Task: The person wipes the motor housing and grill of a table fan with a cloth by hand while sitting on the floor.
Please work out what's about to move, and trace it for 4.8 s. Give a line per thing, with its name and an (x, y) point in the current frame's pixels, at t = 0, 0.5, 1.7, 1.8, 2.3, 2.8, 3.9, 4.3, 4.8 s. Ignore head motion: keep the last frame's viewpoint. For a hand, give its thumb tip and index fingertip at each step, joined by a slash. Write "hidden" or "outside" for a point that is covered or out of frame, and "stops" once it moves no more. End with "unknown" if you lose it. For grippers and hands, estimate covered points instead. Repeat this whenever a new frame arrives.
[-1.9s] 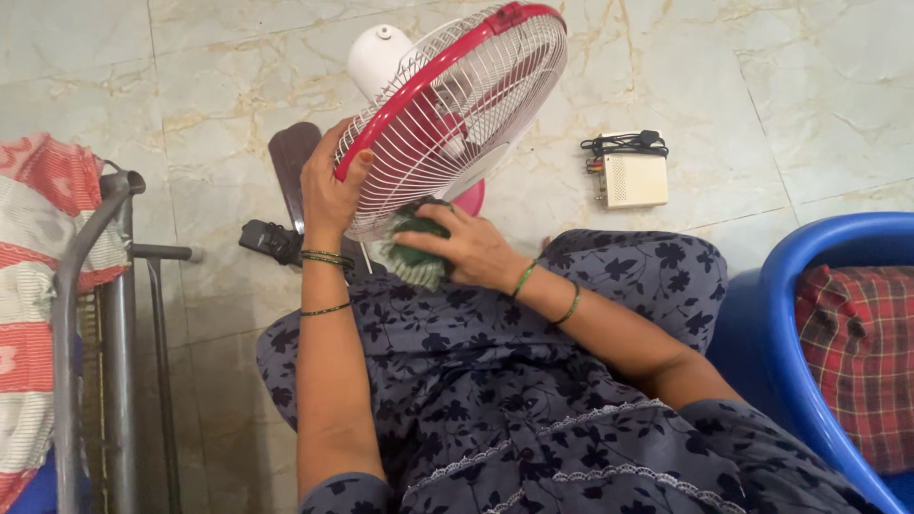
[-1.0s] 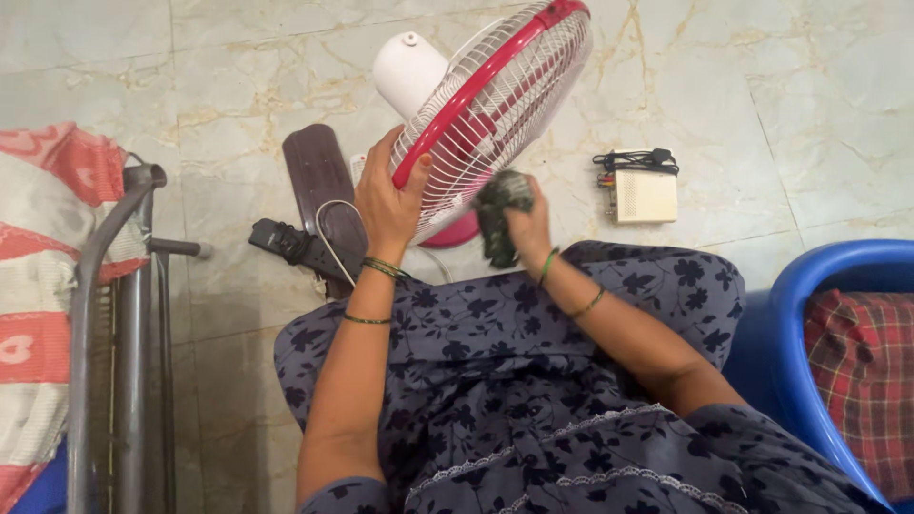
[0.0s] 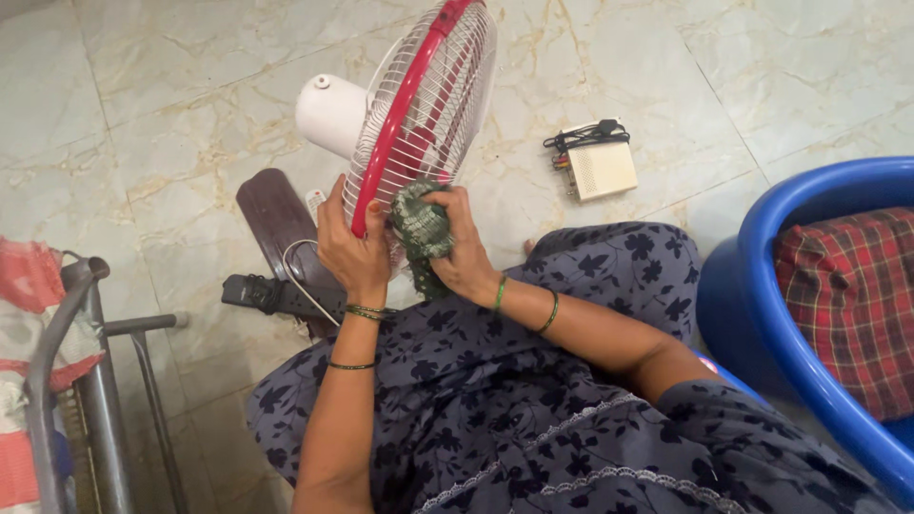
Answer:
dark green patterned cloth: (420, 228) (436, 223) (481, 185) (496, 183) (514, 177) (424, 259) (429, 254) (419, 287) (449, 224)
right hand: (432, 246)/(429, 203) (449, 237)/(444, 189) (482, 169)/(467, 166) (489, 161)/(473, 159) (520, 168)/(500, 160) (427, 255)/(443, 230) (431, 245)/(421, 247) (419, 278)/(414, 267) (452, 213)/(453, 200)

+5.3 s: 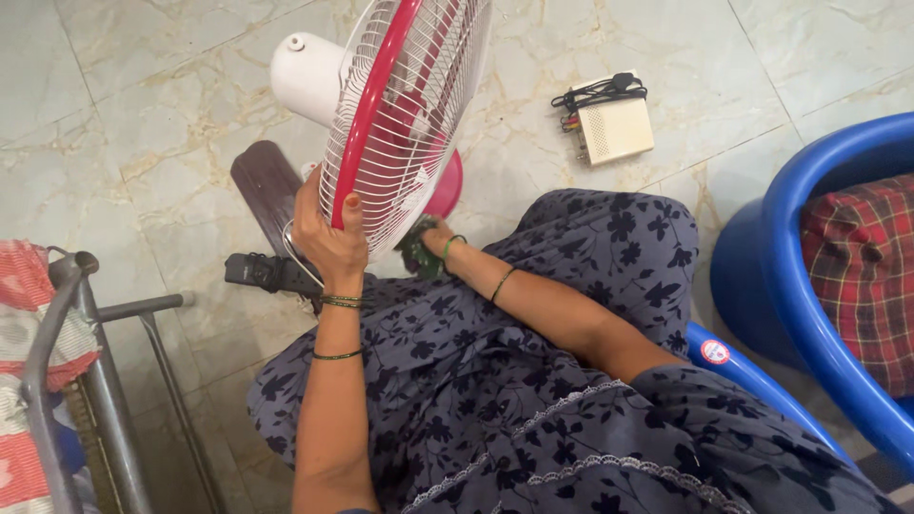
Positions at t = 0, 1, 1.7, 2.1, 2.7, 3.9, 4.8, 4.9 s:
red and white table fan: (393, 111) (383, 113) (385, 111) (382, 100) (385, 109) (378, 119) (385, 138) (386, 137)
dark green patterned cloth: (418, 247) (457, 179) (453, 185) (427, 151) (437, 143) (456, 180) (486, 205) (486, 206)
left hand: (356, 192)/(323, 165) (354, 187)/(318, 163) (348, 190)/(315, 165) (341, 188)/(310, 164) (346, 191)/(315, 168) (353, 193)/(320, 167) (438, 220)/(373, 190) (438, 221)/(374, 191)
right hand: (414, 234)/(408, 220) (463, 167)/(468, 148) (459, 171)/(465, 147) (429, 178)/(453, 123) (440, 145)/(454, 110) (454, 171)/(468, 144) (465, 156)/(464, 147) (468, 151)/(464, 148)

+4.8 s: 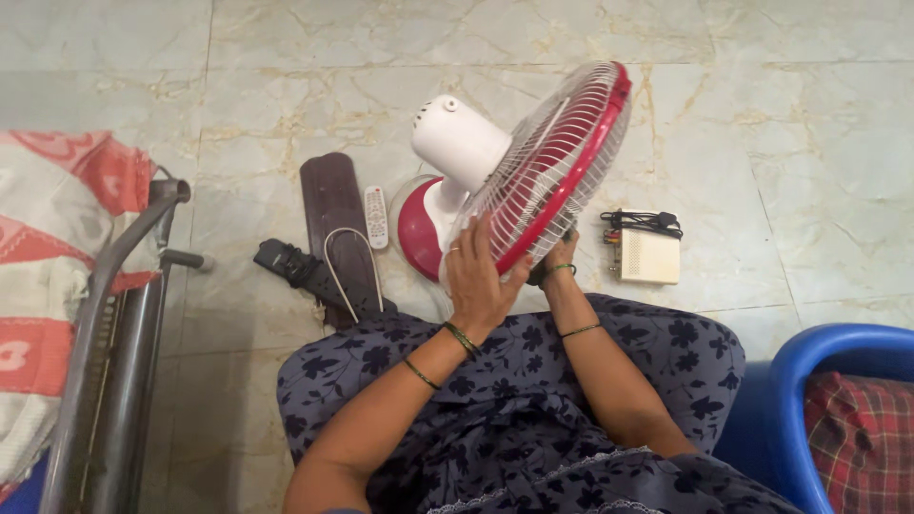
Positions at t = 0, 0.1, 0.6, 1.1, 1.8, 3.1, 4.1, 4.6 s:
red and white table fan: (514, 174) (517, 173) (503, 161) (487, 157) (467, 157) (363, 125) (428, 163) (442, 201)
dark green patterned cloth: (543, 266) (544, 266) (519, 242) (546, 238) (500, 253) hidden (539, 213) (530, 234)
left hand: (530, 258)/(481, 212) (531, 259)/(483, 212) (445, 193)/(419, 164) (395, 154)/(380, 139) (382, 126)/(372, 122) (249, 130)/(269, 128) (343, 162)/(316, 155) (346, 204)/(336, 205)
right hand: (543, 217)/(542, 209) (548, 213)/(542, 209) (525, 233)/(537, 215) (551, 227)/(574, 217) (480, 224)/(487, 223) (434, 183)/(438, 179) (489, 202)/(491, 196) (490, 215)/(492, 210)

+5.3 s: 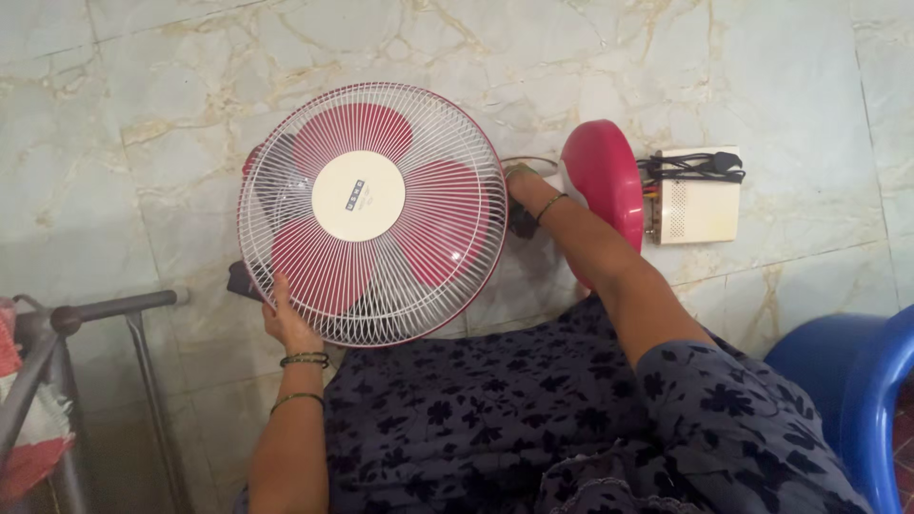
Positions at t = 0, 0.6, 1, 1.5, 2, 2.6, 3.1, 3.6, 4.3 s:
red and white table fan: (414, 211) (415, 204) (418, 200) (413, 214) (415, 218) (422, 222) (433, 211) (432, 211) (431, 202)
dark green patterned cloth: (521, 214) (529, 213) (621, 179) (644, 260) (636, 207) (523, 226) (483, 213) (470, 228) hidden
left hand: (279, 277)/(277, 279) (275, 265)/(275, 266) (267, 253)/(274, 267) (263, 249)/(252, 268) (270, 257)/(240, 277) (400, 252)/(362, 214) (414, 298)/(384, 213) (412, 294)/(384, 213) (416, 289)/(384, 211)
right hand: (495, 209)/(499, 189) (505, 192)/(509, 176) (586, 155)/(603, 122) (611, 239)/(658, 158) (616, 181)/(638, 124) (523, 210)/(535, 180) (477, 199)/(495, 158) (460, 225)/(453, 202) (417, 261)/(415, 234)

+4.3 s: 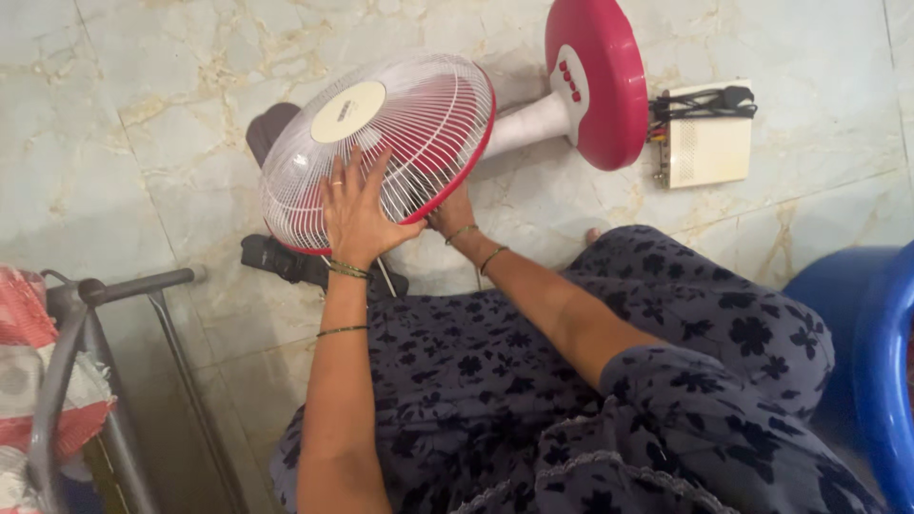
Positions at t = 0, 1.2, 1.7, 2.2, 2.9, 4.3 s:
red and white table fan: (431, 140) (423, 159) (413, 163) (438, 150) (472, 169) (479, 172)
dark green patterned cloth: hidden (588, 65) (527, 157) (559, 238) (565, 263) (423, 194)
left hand: (422, 229)/(386, 150) (422, 233)/(386, 156) (416, 206)/(373, 154) (291, 205)/(304, 207) (372, 255)/(384, 269) (387, 278)/(380, 300)
right hand: (419, 213)/(416, 185) (577, 98)/(572, 66) (528, 149)/(530, 114) (563, 248)/(536, 208) (563, 276)/(561, 227) (422, 219)/(403, 196)

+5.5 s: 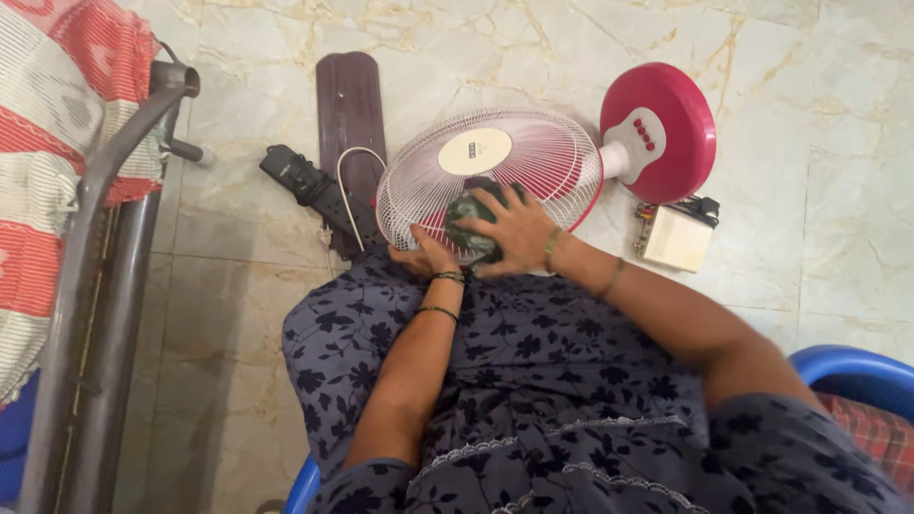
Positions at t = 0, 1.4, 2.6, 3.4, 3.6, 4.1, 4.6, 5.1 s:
dark green patterned cloth: (476, 218) (517, 207) (503, 219) (629, 204) (614, 221) (597, 231) (601, 239) (584, 226)
left hand: (412, 223)/(388, 246) (414, 221)/(389, 243) (409, 219)/(386, 240) (414, 212)/(380, 222) (423, 209)/(384, 211) (459, 243)/(432, 218) (512, 340)/(520, 321) (507, 298)/(513, 271)
right hand: (482, 277)/(461, 223) (521, 226)/(512, 212) (523, 237)/(508, 206) (631, 210)/(646, 179) (616, 226)/(629, 194) (599, 243)/(605, 208) (600, 250)/(608, 217) (586, 237)/(593, 202)

